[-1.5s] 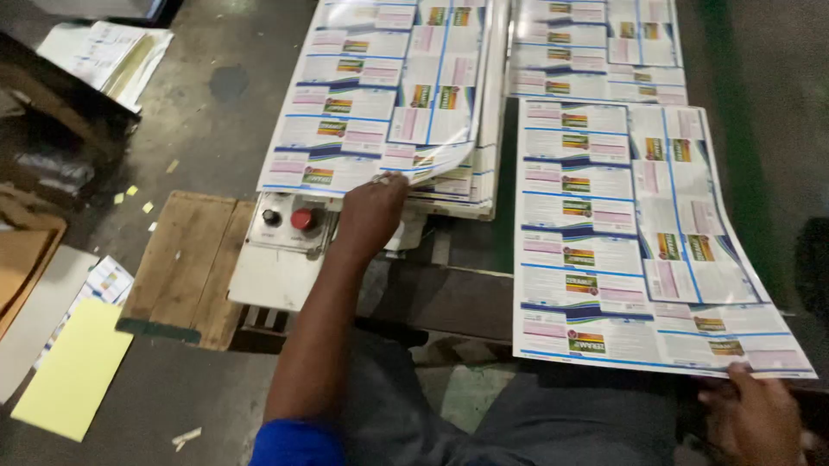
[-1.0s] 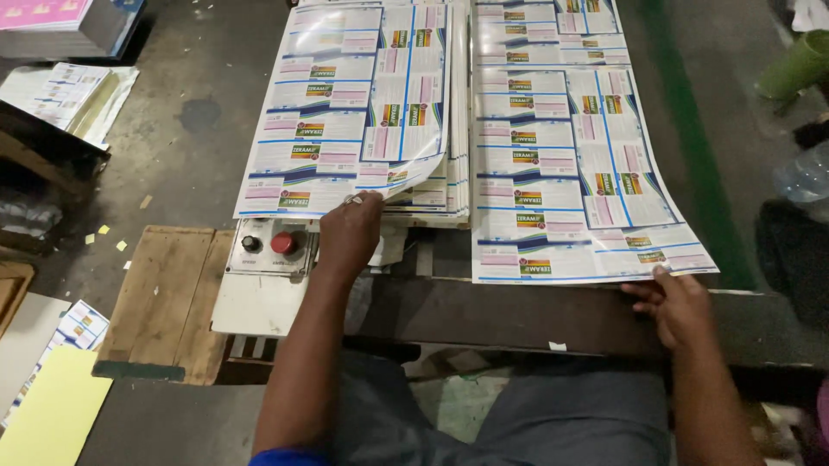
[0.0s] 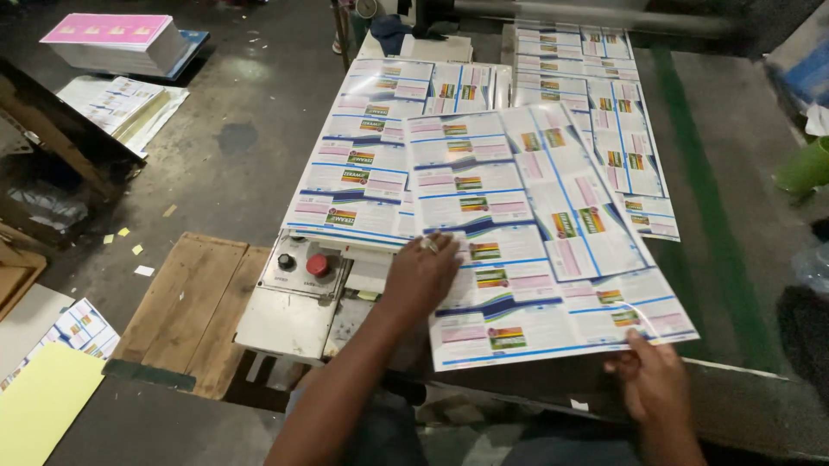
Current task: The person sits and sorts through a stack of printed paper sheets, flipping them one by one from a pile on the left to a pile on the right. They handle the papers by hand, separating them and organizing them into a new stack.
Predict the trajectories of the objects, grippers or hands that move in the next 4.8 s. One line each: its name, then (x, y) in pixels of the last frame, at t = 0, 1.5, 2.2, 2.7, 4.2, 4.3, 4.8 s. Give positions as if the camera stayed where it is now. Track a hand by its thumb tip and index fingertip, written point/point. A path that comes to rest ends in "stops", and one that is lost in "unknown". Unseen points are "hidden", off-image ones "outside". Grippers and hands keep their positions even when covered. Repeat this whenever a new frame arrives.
printed paper sheet: (531, 230) (587, 134) (587, 134) (587, 134) hidden hidden hidden
printed paper sheet: (382, 142) (405, 149) (507, 252) (625, 283) (575, 117) stops
printed paper sheet: hidden hidden (398, 142) (398, 142) (543, 239) (579, 251) (615, 277)
left hand: (459, 262)/(455, 243) (417, 240)/(422, 226) (471, 291)/(465, 267) (419, 256)/(413, 230) (433, 257)/(429, 228) (432, 263)/(416, 222) (399, 232)/(401, 228)
right hand: (632, 331)/(627, 325) (670, 358)/(663, 352) (627, 346)/(618, 330) (719, 426)/(711, 417) (640, 370)/(636, 362) (666, 388)/(664, 382) (699, 421)/(694, 418)

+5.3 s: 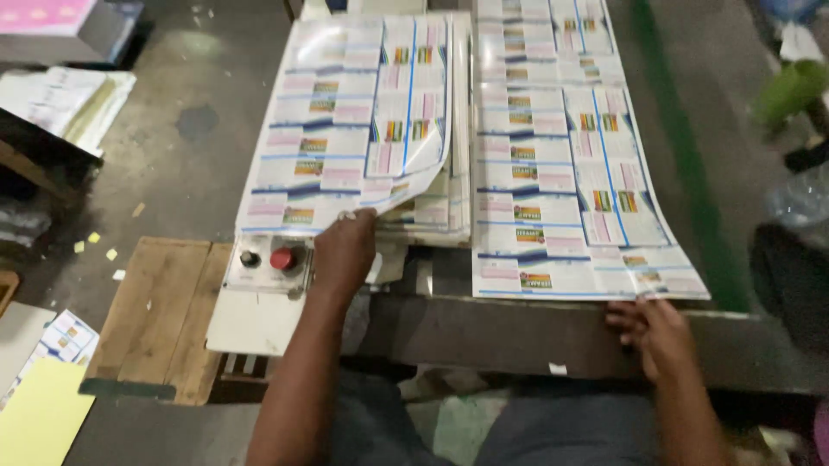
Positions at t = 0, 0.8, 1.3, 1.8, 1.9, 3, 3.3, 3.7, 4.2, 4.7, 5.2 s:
printed paper sheet: (573, 188) (522, 83) (522, 83) (522, 83) (522, 83) (522, 83) hidden hidden hidden hidden hidden
printed paper sheet: (356, 116) (440, 183) (575, 220) (572, 218) (572, 206) (552, 78) stops
printed paper sheet: hidden (295, 126) (295, 126) (357, 121) (356, 120) (522, 224) (593, 252) (580, 228) (573, 186) (528, 145) (528, 145)
printed paper sheet: hidden hidden hidden hidden hidden (331, 115) (357, 118) (364, 124) (359, 124) (401, 167) (508, 218)
left hand: (367, 221)/(368, 216) (459, 268)/(453, 243) (400, 223)/(376, 188) (376, 212)/(377, 211) (379, 212)/(377, 215) (401, 233)/(378, 192) (375, 223)/(371, 208) (373, 209)/(371, 205) (372, 215)/(372, 207) (456, 280)/(461, 261) (429, 250)/(423, 228)
right hand: (643, 297)/(631, 295) (561, 286)/(555, 280) (683, 340)/(679, 330) (654, 331)/(650, 323) (650, 316)/(645, 309) (646, 320)/(641, 313) (692, 377)/(688, 364) (658, 354)/(654, 349) (644, 279)/(638, 276) (545, 311)/(540, 292) (629, 304)/(621, 290)

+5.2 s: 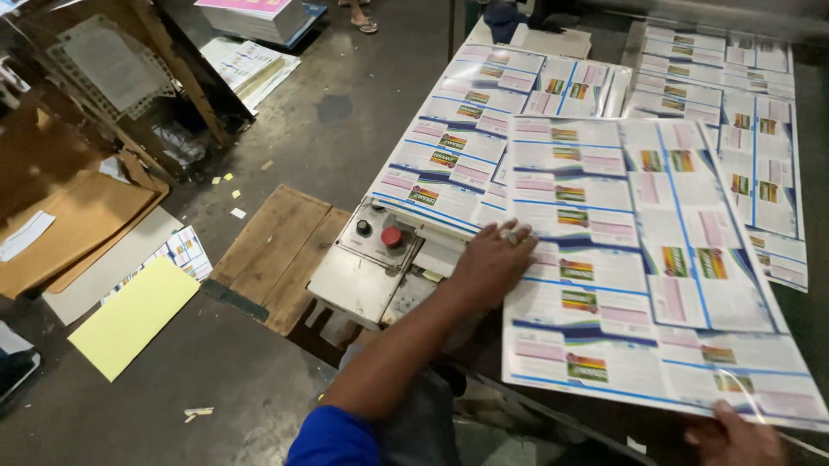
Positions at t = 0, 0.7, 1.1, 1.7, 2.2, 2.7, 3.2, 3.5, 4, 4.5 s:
printed paper sheet: (635, 259) (718, 292) (741, 125) (741, 125) (741, 125) (741, 125) (741, 125) (741, 125) hidden hidden
printed paper sheet: (473, 123) (543, 132) (554, 122) (653, 202) (733, 298) (734, 292) (721, 211) stops
printed paper sheet: hidden hidden hidden (596, 105) (596, 105) (573, 119) (553, 124) (556, 194) (660, 269) (725, 359)
printed paper sheet: hidden hidden hidden hidden hidden hidden (459, 98) (459, 98) (459, 98) (533, 169)
left hand: (538, 264)/(539, 241) (497, 219)/(496, 215) (504, 213)/(505, 208) (588, 327)/(591, 299) (504, 234)/(505, 204) (501, 210)/(501, 209) (527, 239)/(531, 229) (579, 345)/(573, 322) (506, 246)/(493, 199) (480, 229)/(483, 227)
right hand: (738, 403)/(732, 384) (760, 456)/(757, 443) (749, 409)/(751, 396) (648, 354)/(640, 346) outside outside (731, 409)/(738, 394) (604, 347)/(598, 333) (760, 447)/(758, 431) outside

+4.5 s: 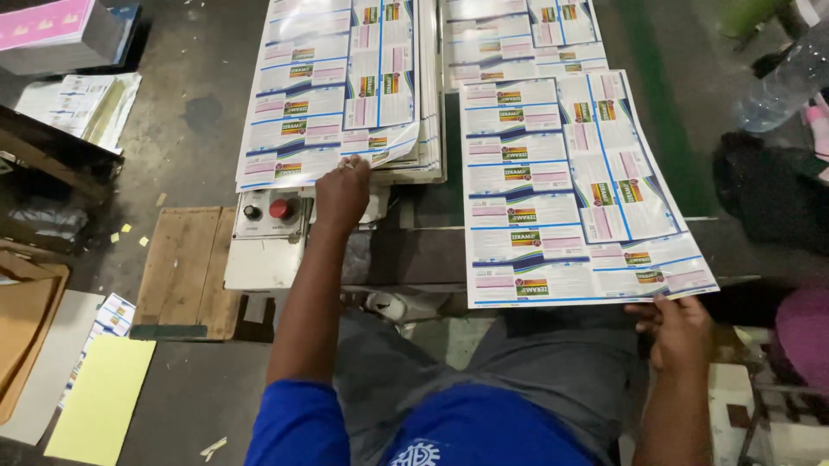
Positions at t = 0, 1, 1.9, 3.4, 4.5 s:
printed paper sheet: (570, 188) (557, 97) (557, 97) hidden hidden
printed paper sheet: (334, 88) (401, 136) (517, 200) (553, 60) (553, 60)
printed paper sheet: hidden outside outside (459, 107) (575, 133)
printed paper sheet: hidden hidden hidden (306, 51) (362, 82)
left hand: (361, 173)/(363, 171) (454, 267)/(455, 253) (411, 206)/(388, 169) (499, 281)/(496, 255) (380, 188)/(374, 181)
right hand: (657, 296)/(655, 285) (533, 295)/(525, 280) (627, 280)/(623, 272) (524, 262)/(514, 256) (631, 273)/(627, 267)

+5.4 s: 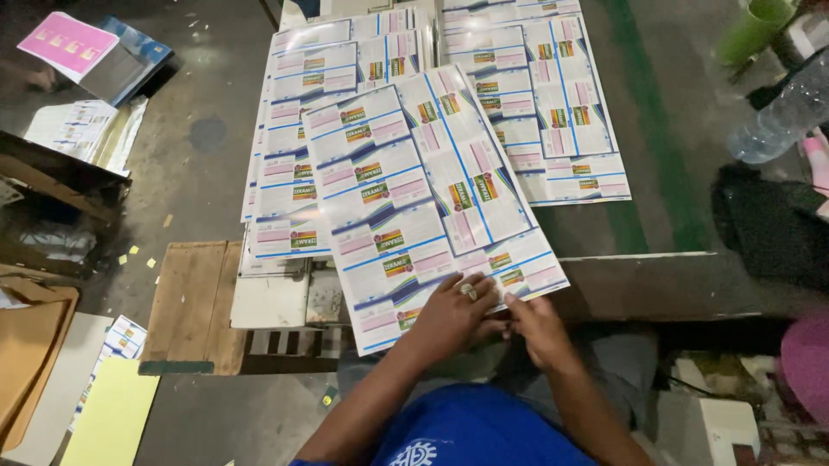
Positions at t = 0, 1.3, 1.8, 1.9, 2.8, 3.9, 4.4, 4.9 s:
printed paper sheet: (425, 201) (548, 188) (533, 128) (533, 128) (533, 128) (533, 128) hidden hidden
printed paper sheet: (298, 129) (353, 155) (375, 189) (411, 206) (573, 233) (521, 65) stops
printed paper sheet: hidden hidden (301, 85) (301, 85) (349, 126) (407, 192) (516, 213) (568, 229)
printed paper sheet: hidden hidden hidden hidden hidden (295, 114) (295, 114) (329, 128)
left hand: (499, 326)/(496, 294) (395, 257)/(376, 217) (447, 272)/(443, 254) (487, 300)/(483, 276) (335, 212)/(337, 209) (467, 300)/(467, 284) (386, 224)/(360, 191) (345, 210)/(344, 210)
right hand: (509, 298)/(500, 291) (614, 282)/(612, 276) (507, 299)/(500, 278) (500, 295)/(490, 284) (659, 344)/(658, 337) (520, 303)/(512, 286) (612, 315)/(608, 307) (647, 350)/(644, 341)

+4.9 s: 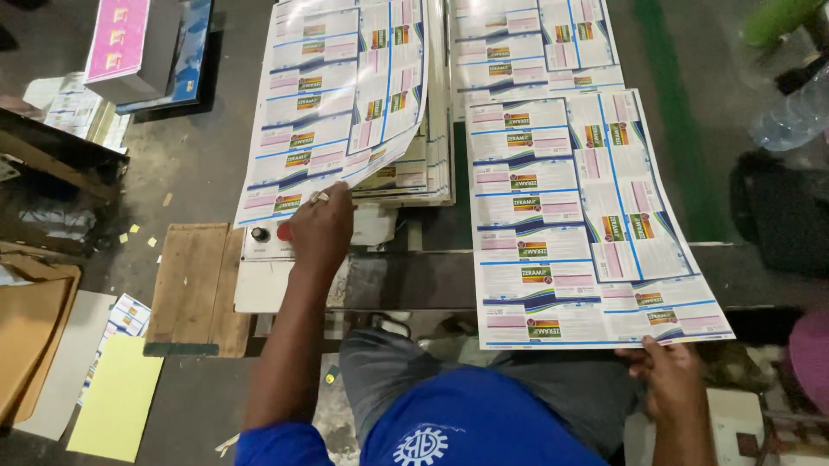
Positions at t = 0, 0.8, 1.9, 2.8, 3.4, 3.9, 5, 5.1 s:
printed paper sheet: (580, 217) (541, 146) outside outside outside outside hidden hidden
printed paper sheet: (337, 106) (262, 152) (551, 208) (529, 141) outside stops
printed paper sheet: hidden (301, 9) (301, 9) (350, 142) (453, 182) (567, 192) (550, 140) (548, 129)
printed paper sheet: hidden hidden hidden (304, 83) (304, 83) (304, 83) (345, 159) (345, 166)
left hand: (346, 192)/(345, 193) (374, 249)/(375, 231) (358, 211)/(351, 183) (389, 247)/(385, 235) (492, 300)/(484, 270) (372, 207)/(339, 168) (380, 249)/(376, 239) (378, 256)/(375, 240)
right hand: (647, 338)/(644, 328) (607, 262)/(610, 250) (648, 332)/(647, 322) (617, 251)/(615, 245) (535, 277)/(533, 271) (647, 307)/(648, 298) (618, 228)/(618, 222) (619, 225)/(631, 215)

